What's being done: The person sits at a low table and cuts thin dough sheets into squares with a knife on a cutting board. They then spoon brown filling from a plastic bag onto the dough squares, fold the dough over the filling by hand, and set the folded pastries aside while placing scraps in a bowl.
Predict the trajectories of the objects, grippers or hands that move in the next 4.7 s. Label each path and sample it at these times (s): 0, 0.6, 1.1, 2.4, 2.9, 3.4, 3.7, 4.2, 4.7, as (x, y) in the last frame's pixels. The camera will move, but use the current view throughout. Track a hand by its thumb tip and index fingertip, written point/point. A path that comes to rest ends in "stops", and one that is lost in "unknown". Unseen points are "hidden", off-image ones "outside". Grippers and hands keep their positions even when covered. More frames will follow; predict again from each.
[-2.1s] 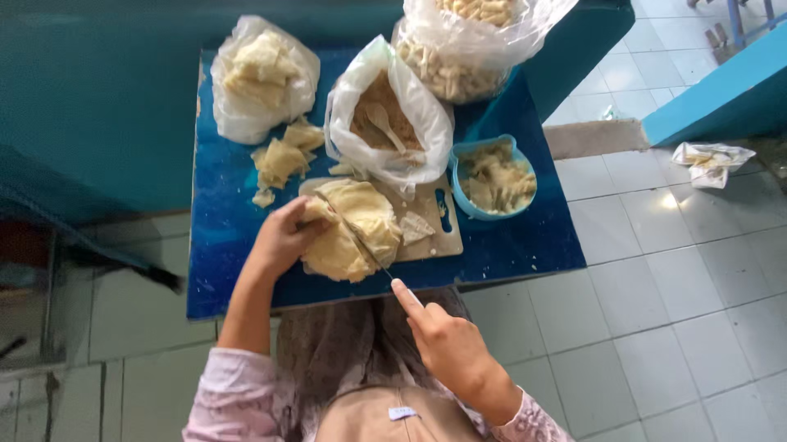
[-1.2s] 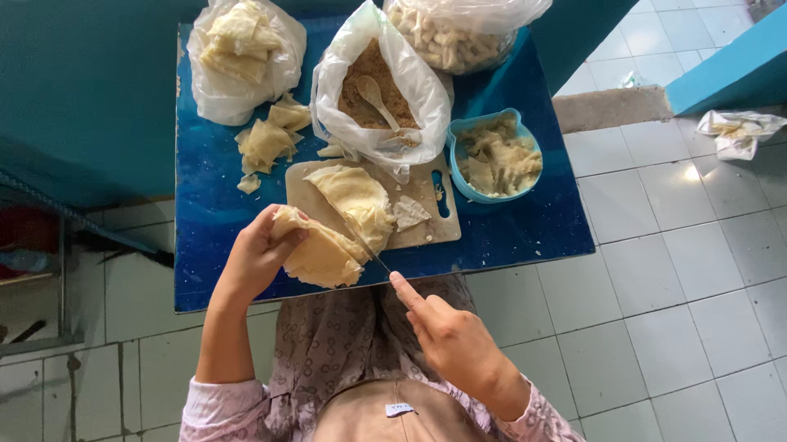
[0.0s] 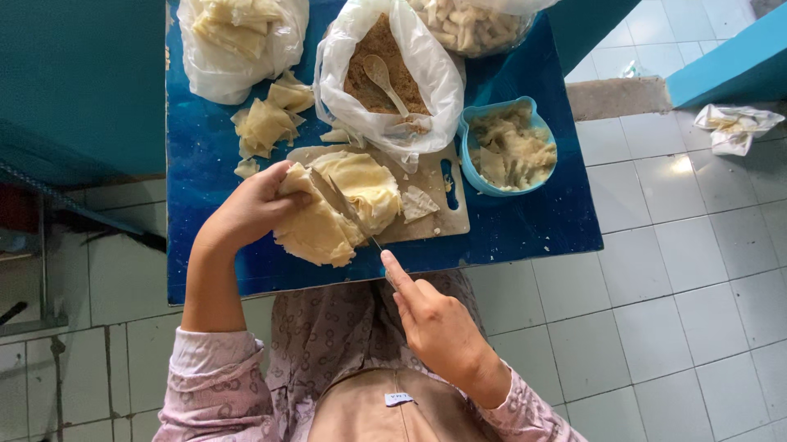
knife with green handle: (369, 237) (369, 243) (381, 246) (345, 226) (346, 221) (332, 206) (344, 218) (316, 188) (318, 181)
half stack of dough sheets: (314, 225) (317, 225) (276, 187) (325, 202) (330, 199) (328, 198) (332, 196) (324, 191) (311, 204)
left hand: (311, 198)/(311, 177) (312, 194)/(307, 179) (261, 170)/(252, 155) (310, 199)/(284, 193) (316, 198)/(301, 190) (316, 202)/(304, 191) (314, 197)/(303, 188) (310, 196)/(300, 187) (294, 187)/(286, 182)
right hand: (398, 300)/(388, 250) (401, 307)/(387, 258) (413, 306)/(403, 255) (372, 282)/(361, 236) (366, 268)/(352, 218) (354, 262)/(347, 214) (364, 268)/(353, 218) (344, 244)/(330, 196) (344, 232)/(332, 187)

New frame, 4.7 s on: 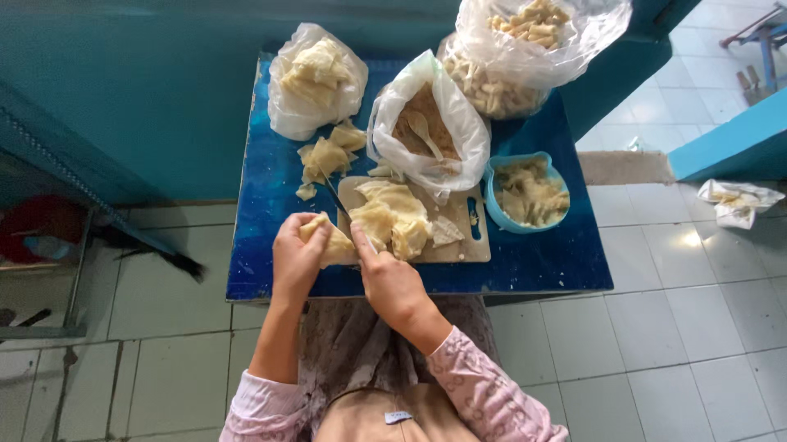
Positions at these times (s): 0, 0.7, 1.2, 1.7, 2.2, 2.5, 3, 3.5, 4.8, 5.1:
knife with green handle: (348, 219) (496, 214) (531, 245) (542, 252) (543, 248) (539, 252) (557, 261) (516, 257) (407, 230) (404, 231)
half stack of dough sheets: (338, 238) (374, 224) (373, 229) (323, 145) (328, 140) stops
left hand: (327, 221)/(320, 217) (366, 231)/(353, 207) (358, 244)/(349, 223) (317, 131)/(307, 117) (378, 203)/(353, 178) (378, 212)/(361, 195) (395, 198)/(382, 192) (373, 206)/(360, 201) (385, 210)/(363, 199) (391, 208)/(372, 200)
right hand: (365, 266)/(359, 225) (498, 267)/(509, 225) (535, 290)/(546, 248) (550, 294)/(562, 255) (553, 291)/(562, 252) (548, 298)/(558, 256) (563, 305)/(573, 265) (527, 301)/(532, 259) (413, 283)/(416, 232) (411, 281)/(414, 232)

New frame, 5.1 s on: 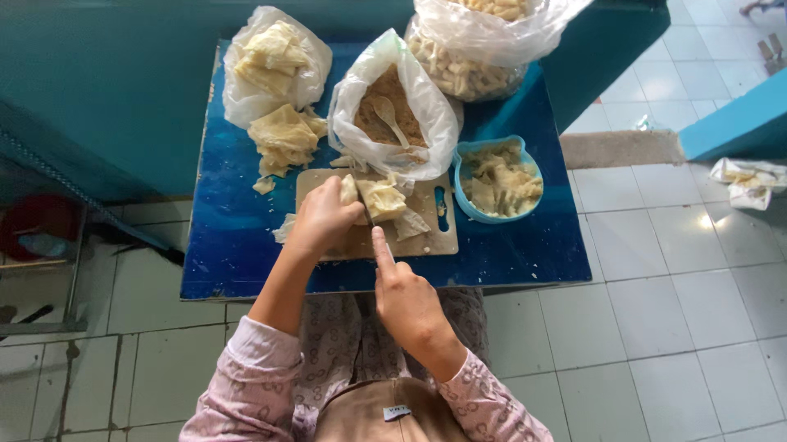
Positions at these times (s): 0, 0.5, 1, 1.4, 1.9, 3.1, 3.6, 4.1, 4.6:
knife with green handle: (371, 225) (366, 233) (362, 232) (363, 234) (364, 226) (355, 198) (484, 262) (569, 231) (566, 222)
half stack of dough sheets: (371, 199) (351, 213) (351, 214) (356, 210) (365, 206) (370, 197) (358, 215) (371, 204) (370, 207)
left hand: (360, 200)/(342, 192) (325, 215)/(316, 210) (311, 213)/(310, 212) (336, 209)/(334, 200) (353, 224)/(344, 197) (357, 217)/(347, 191) (350, 222)/(330, 204) (376, 198)/(370, 179) (377, 209)/(366, 182)
right hand: (380, 277)/(382, 226) (372, 284)/(376, 235) (372, 287)/(374, 236) (376, 289)/(374, 237) (372, 273)/(371, 224) (369, 248)/(362, 202) (481, 300)/(501, 257) (549, 271)/(583, 245) (550, 260)/(582, 238)

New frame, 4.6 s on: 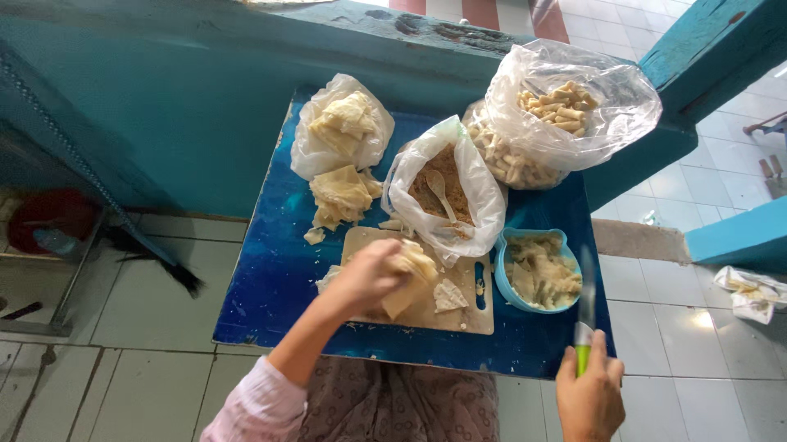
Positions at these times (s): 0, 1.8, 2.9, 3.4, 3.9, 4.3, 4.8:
knife with green handle: (585, 314) (574, 328) stops
half stack of dough sheets: (407, 274) (298, 206) stops
thin dough square: hidden hidden hidden (332, 202) (387, 183) (352, 273) (389, 267)
left hand: (412, 277)/(404, 248) (271, 203)/(272, 186) (223, 172)/(223, 161) (305, 183)/(317, 209) (321, 211)/(324, 215) (349, 248)/(362, 239) (370, 268)/(368, 250)
right hand: (569, 352)/(601, 335) outside (313, 236)/(292, 223) (354, 186)/(353, 183) (406, 172)/(402, 171) (376, 291)/(365, 268) (407, 265)/(405, 261)

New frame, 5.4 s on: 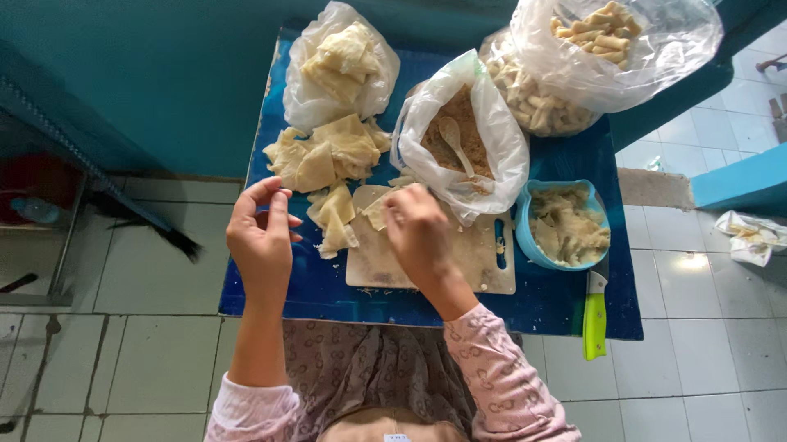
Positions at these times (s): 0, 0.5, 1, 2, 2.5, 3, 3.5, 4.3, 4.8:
thin dough square: (382, 209) (403, 209) (403, 209) hidden hidden hidden hidden hidden hidden
thin dough square: (332, 214) (339, 219) (351, 237) (391, 223) (376, 219) (394, 217) stops
torn dough square: hidden hidden hidden (323, 210) (323, 210) (319, 221) (380, 244) (382, 259) (373, 291)
left hand: (282, 196)/(282, 183) (314, 211)/(329, 210) (336, 223)/(338, 206) (383, 221)/(376, 219) (270, 208)/(268, 209) (298, 210)/(319, 212) (366, 244)/(366, 234) (352, 248)/(358, 247) (346, 292)/(365, 279)
right hand: (382, 210)/(386, 206) (352, 225)/(352, 221) (358, 238)/(359, 236) (404, 210)/(403, 202) (377, 209)/(379, 206) (330, 236)/(332, 233) (396, 241)/(395, 238) (403, 249)/(399, 241) (392, 302)/(397, 295)

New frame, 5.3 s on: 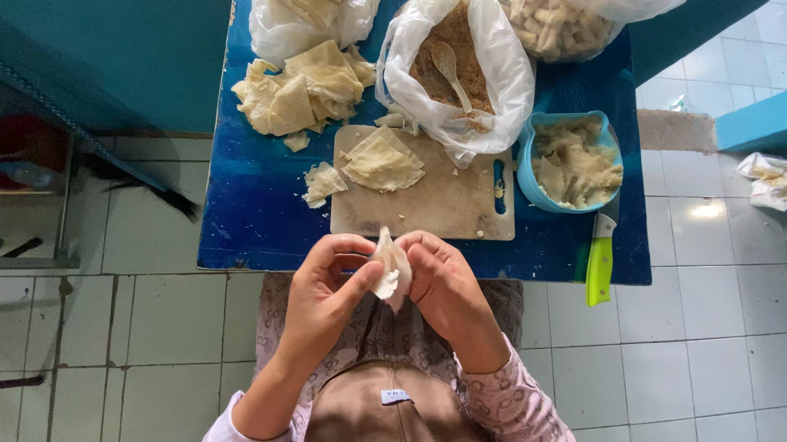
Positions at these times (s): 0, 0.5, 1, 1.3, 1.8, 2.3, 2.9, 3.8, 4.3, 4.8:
torn dough square: (390, 270) (372, 257) (474, 185) (452, 204) (449, 208) (455, 198) (416, 175) stops
small wad of dough squares: hidden hidden hidden hidden hidden hidden hidden (335, 88) (292, 138) (336, 215)
left hand: (375, 269)/(372, 252) (343, 257)/(361, 248) (269, 172)/(271, 160) (300, 194)/(303, 173) (413, 240)/(413, 216) (438, 202)/(434, 184) (271, 157)/(270, 151) (308, 132)/(296, 99) (247, 138)/(306, 101) (327, 206)/(352, 184)
right hand: (411, 253)/(397, 247) (399, 254)/(391, 248) (474, 208)/(472, 194) (482, 238)/(470, 215) (447, 243)/(451, 238) (471, 210)/(482, 191) (293, 124)/(296, 101) (339, 55)/(342, 54) (313, 167)/(299, 146) (365, 207)/(359, 202)

